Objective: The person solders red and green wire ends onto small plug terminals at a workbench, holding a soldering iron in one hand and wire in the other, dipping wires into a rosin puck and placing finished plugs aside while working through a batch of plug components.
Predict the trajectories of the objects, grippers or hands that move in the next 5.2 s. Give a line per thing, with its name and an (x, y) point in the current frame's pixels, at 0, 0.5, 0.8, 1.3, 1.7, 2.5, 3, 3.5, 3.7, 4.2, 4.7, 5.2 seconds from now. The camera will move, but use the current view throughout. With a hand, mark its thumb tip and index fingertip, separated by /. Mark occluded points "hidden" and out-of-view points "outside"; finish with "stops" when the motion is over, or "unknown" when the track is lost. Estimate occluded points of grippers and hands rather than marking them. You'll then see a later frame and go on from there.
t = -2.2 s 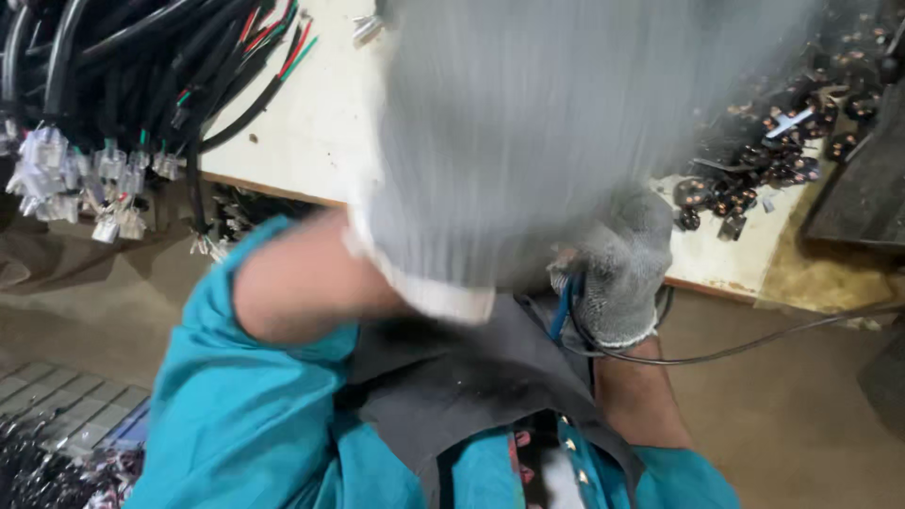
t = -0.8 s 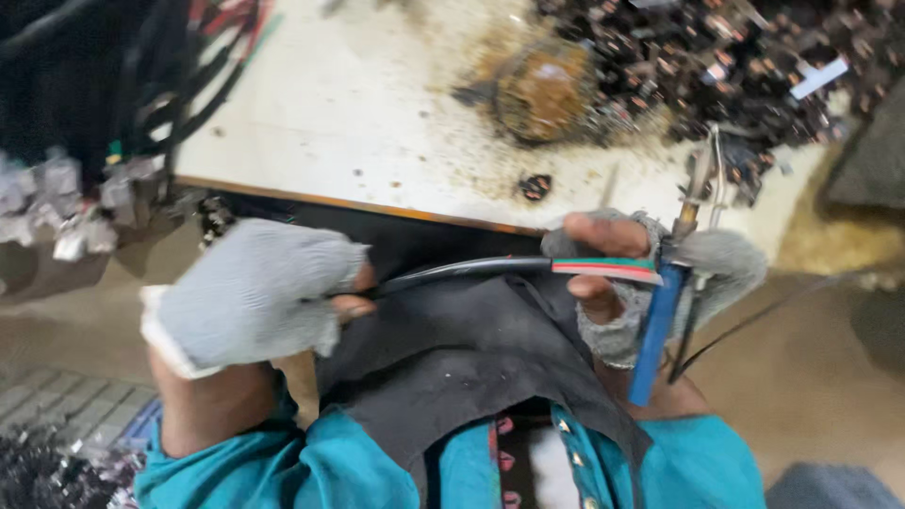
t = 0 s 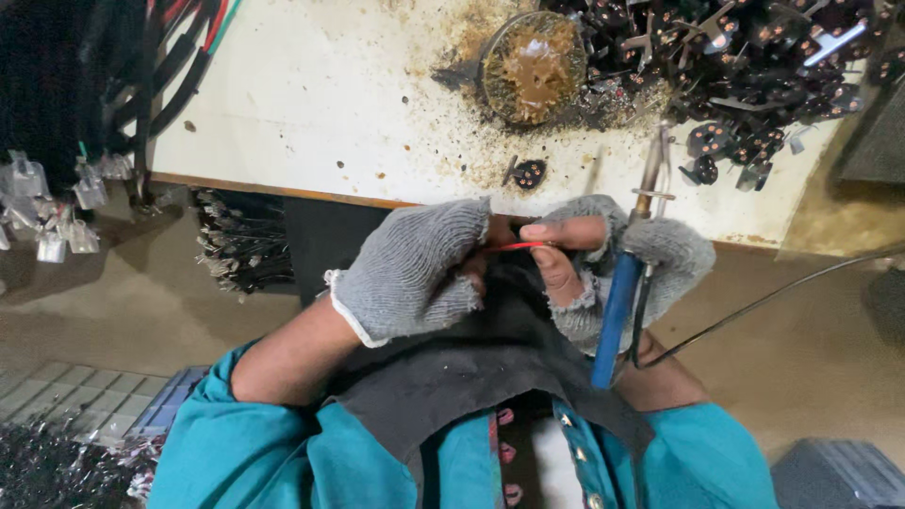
blue-handled soldering iron: (632, 257) (645, 250) (636, 234) (640, 228) (666, 225) (595, 217) (641, 250) (588, 271) (584, 268) (566, 272) (574, 269) (566, 275)
black cable with red and green wires: (488, 249) (472, 236) (485, 233) (486, 234) (445, 180) (437, 123) (490, 203) (495, 206) stops
left hand: (475, 275)/(490, 244) (497, 256)/(512, 226) (504, 250)/(503, 231) (501, 255)/(498, 230) (492, 160)/(469, 170) (485, 116)/(461, 128) (498, 216)/(498, 198) (504, 217)/(499, 194) (508, 213)/(501, 194) (510, 216)/(495, 195) (509, 216)/(498, 192) (510, 218)/(505, 180)
right hand: (540, 245)/(537, 232) (537, 237)/(544, 226) (522, 220)/(529, 211) (543, 233)/(553, 223) (568, 201)/(586, 198) (532, 199)/(557, 203) (580, 267)/(593, 222) (561, 269)/(582, 258) (553, 265)/(565, 249) (542, 244)/(559, 278) (556, 235)/(566, 235) (552, 254)/(563, 261)

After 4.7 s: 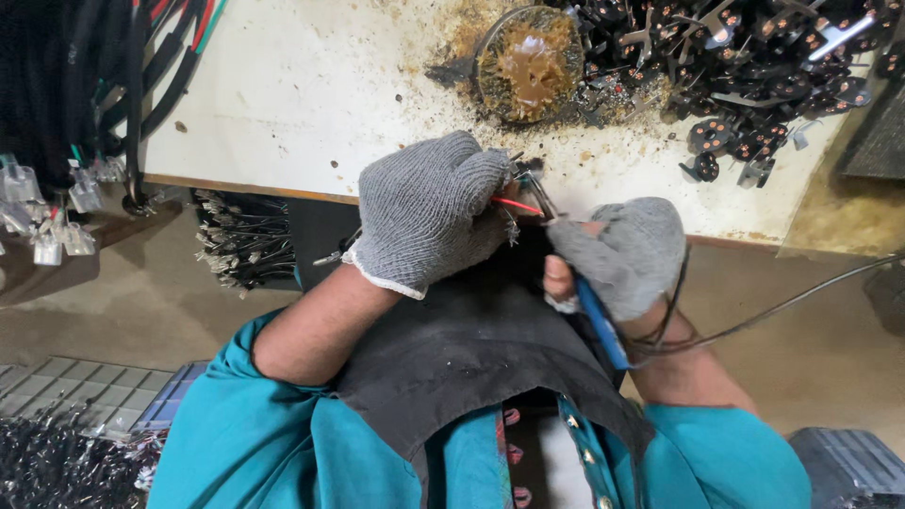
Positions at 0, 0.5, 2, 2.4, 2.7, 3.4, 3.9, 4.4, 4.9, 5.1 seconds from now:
blue-handled soldering iron: (571, 266) (564, 271) (616, 195) (616, 204) (624, 224) (648, 222) (631, 243) (655, 210) (639, 211) (636, 205)
black cable with red and green wires: (495, 199) (496, 201) (500, 201) (487, 207) (513, 207) (517, 220) (511, 240) (417, 90) (426, 87) (432, 85)
small black plug terminal: (523, 173) (523, 173) (527, 173) (523, 173) (529, 168) (538, 195) (513, 161) (456, 12) (460, 7) (461, 2)
left hand: (505, 213)/(493, 189) (506, 215)/(501, 177) (507, 217)/(502, 178) (498, 230)/(506, 189) (507, 212)/(506, 200) (506, 230)/(508, 203) (518, 256)/(502, 240) (469, 94)/(443, 96) (476, 96)/(446, 94) (480, 88)/(449, 92)
right hand: (553, 231)/(564, 231) (550, 250)/(561, 257) (553, 193)/(599, 173) (550, 193)/(602, 178) (530, 232)/(545, 198) (551, 230)/(558, 219) (547, 256)/(554, 234) (569, 185)/(631, 181) (555, 179)/(565, 178) (553, 180)/(564, 174)

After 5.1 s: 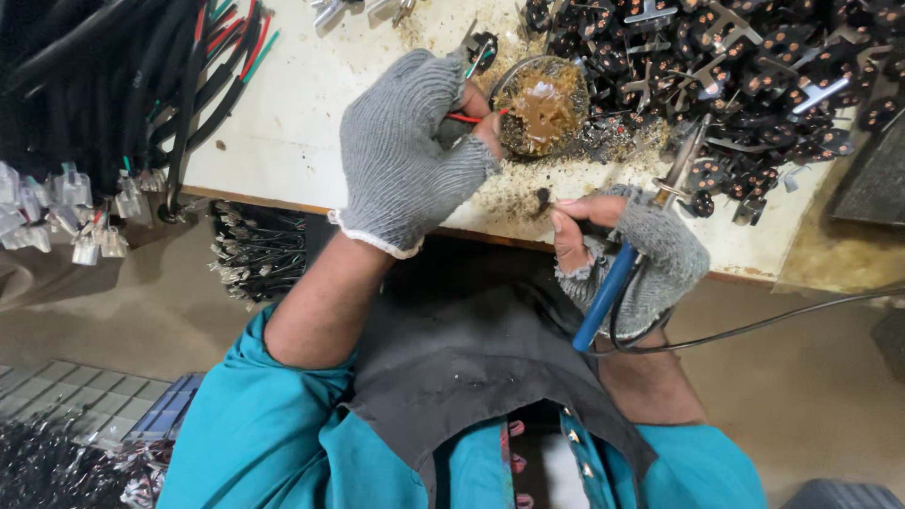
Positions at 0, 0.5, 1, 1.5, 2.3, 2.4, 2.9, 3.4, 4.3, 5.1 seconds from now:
blue-handled soldering iron: (636, 238) (636, 265) (585, 240) (583, 235) (581, 290) (580, 291) (557, 298) (576, 294) (561, 307) (795, 295)
black cable with red and green wires: (451, 120) (478, 260) (494, 213) (502, 208) (508, 205) (508, 205) (510, 208) (510, 207) (513, 208) (510, 201)
small black plug terminal: (481, 49) (543, 230) (525, 202) stops
left hand: (495, 125)/(467, 127) (514, 291)/(501, 282) (503, 226)/(494, 211) (500, 222)/(493, 200) (501, 224)/(498, 201) (503, 225)/(501, 199) (508, 229)/(509, 195) (507, 222)/(507, 193) (506, 233)/(509, 195) (504, 223)/(500, 202)
right hand: (559, 211)/(570, 205) (534, 231)/(564, 204) (536, 216)/(537, 210) (534, 211)/(541, 207) (542, 286)/(558, 270) (542, 285)/(557, 265) (536, 274)/(544, 316) (549, 280)/(556, 271) (538, 299)/(554, 316) (696, 244)/(777, 271)

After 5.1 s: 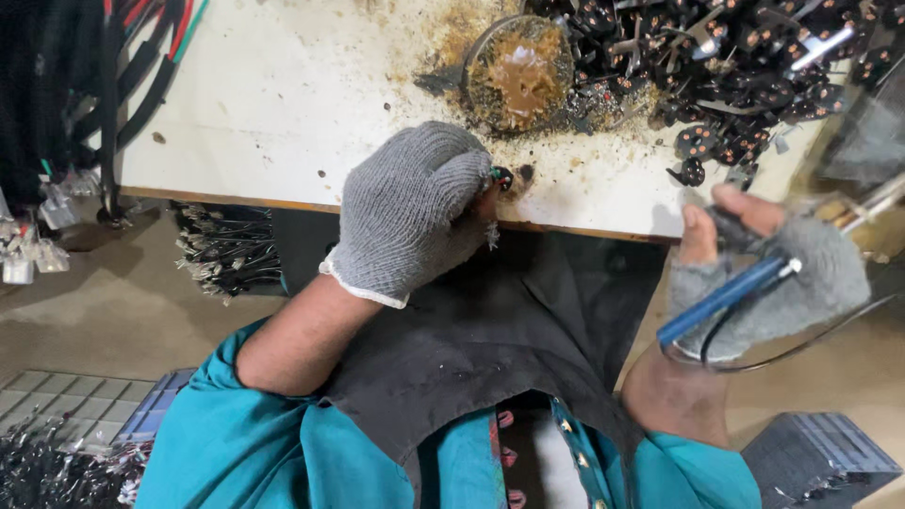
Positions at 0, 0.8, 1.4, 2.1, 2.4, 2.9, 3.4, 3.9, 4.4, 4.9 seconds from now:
blue-handled soldering iron: (786, 260) (613, 235) (573, 235) (564, 220) (595, 211) (613, 225) (568, 212) (584, 199) (583, 200) (653, 252)
black cable with red and green wires: (488, 178) (490, 175) (487, 181) (490, 172) (493, 172) (424, 215) hidden hidden hidden hidden
small black plug terminal: (501, 178) (502, 177) (496, 179) (500, 169) (504, 169) (535, 186) hidden hidden hidden hidden
small black plug terminal: hidden (536, 212) (537, 184) (539, 148) (542, 155) (541, 155) (531, 160) (523, 164) stops
black cable with red and green wires: hidden hidden hidden hidden hidden hidden hidden (145, 96) (64, 83) (462, 258)
left hand: (483, 202)/(477, 180) (482, 205)/(478, 177) (484, 208)/(477, 178) (483, 201)/(472, 184) (474, 214)/(464, 191) (423, 241)/(424, 182) unknown
right hand: (684, 213)/(767, 236) (546, 215)/(558, 219) (535, 196)/(534, 190) (527, 195)/(520, 196) (543, 181)/(544, 180) (525, 200)/(539, 165) (544, 174)/(538, 175) (521, 179)/(541, 175) (528, 176)/(544, 180) (527, 260)/(536, 232)

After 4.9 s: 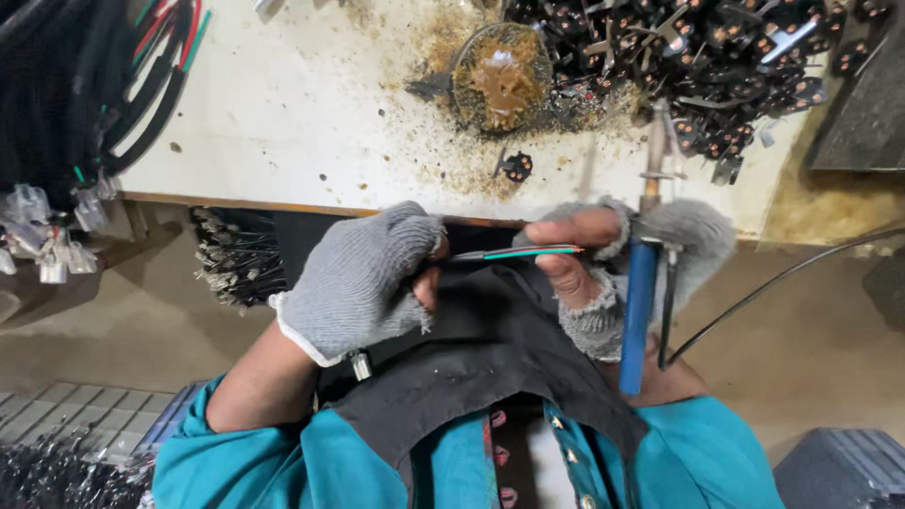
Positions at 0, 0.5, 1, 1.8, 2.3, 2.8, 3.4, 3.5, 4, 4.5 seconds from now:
blue-handled soldering iron: (646, 247) (612, 261) (631, 272) (646, 230) (622, 241) (611, 269) (605, 213) (595, 215) (629, 226) (577, 279)
black cable with red and green wires: (460, 257) (492, 254) (475, 242) (457, 240) (458, 247) (455, 251) (423, 128) (421, 128) (470, 204) (477, 205)
left hand: (428, 285)/(429, 257) (477, 278)/(478, 249) (481, 264)/(480, 244) (480, 255)/(483, 242) (480, 260)/(480, 246) (483, 260)/(457, 216) (466, 136)/(441, 127) (469, 130)/(443, 127) (489, 226)/(476, 205) (486, 224)/(484, 190)
right hand: (523, 258)/(532, 231) (531, 247)/(532, 240) (529, 253)/(544, 238) (543, 252)/(555, 241) (521, 247)/(531, 236) (528, 255)/(534, 237) (538, 192)/(551, 180) (529, 196)/(546, 193) (562, 264)/(581, 214) (541, 270)/(554, 260)

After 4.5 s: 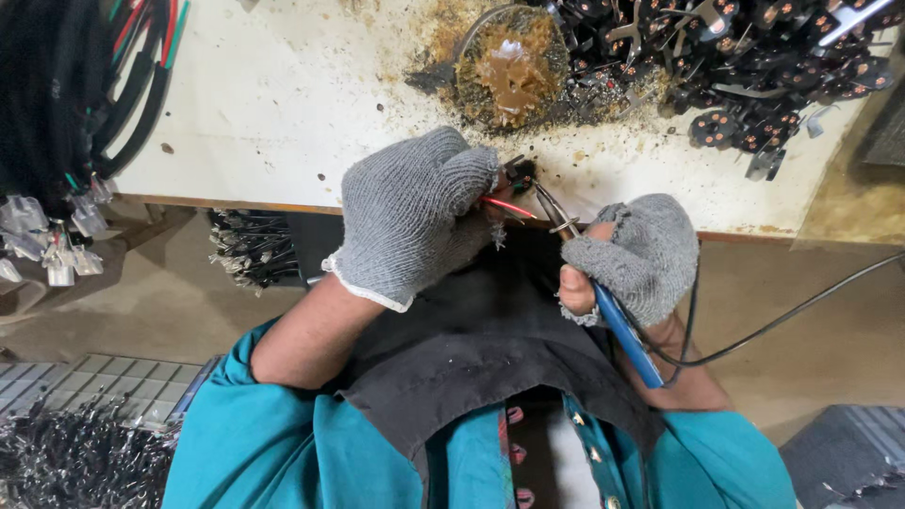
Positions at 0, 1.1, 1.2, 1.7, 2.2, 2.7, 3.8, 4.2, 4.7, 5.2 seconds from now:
blue-handled soldering iron: (591, 276) (585, 272) (586, 271) (570, 270) (585, 274) (641, 213) (644, 229) (696, 237) (662, 229) (630, 253)
small black plug terminal: (519, 174) (519, 174) (519, 174) (519, 174) (519, 174) (517, 172) (505, 144) (406, 79) outside (515, 202)
black cable with red and green wires: (485, 199) (493, 193) (493, 193) (493, 196) (495, 195) (496, 197) (488, 225) (418, 192) (405, 107) (448, 243)
left hand: (495, 219)/(492, 184) (503, 213)/(486, 184) (503, 212)/(487, 185) (505, 217)/(493, 179) (509, 213)/(495, 178) (507, 214)/(496, 174) (505, 245)/(496, 218) (473, 172)/(440, 188) (460, 105)/(427, 114) (492, 281)/(474, 263)
right hand: (553, 265)/(567, 256) (553, 246)/(565, 242) (554, 252)/(566, 246) (547, 258)/(562, 283) (555, 247)/(569, 246) (565, 206)/(601, 185) (551, 228)/(585, 215) (569, 215)/(596, 203) (569, 185)/(583, 184) (531, 230)/(557, 200)

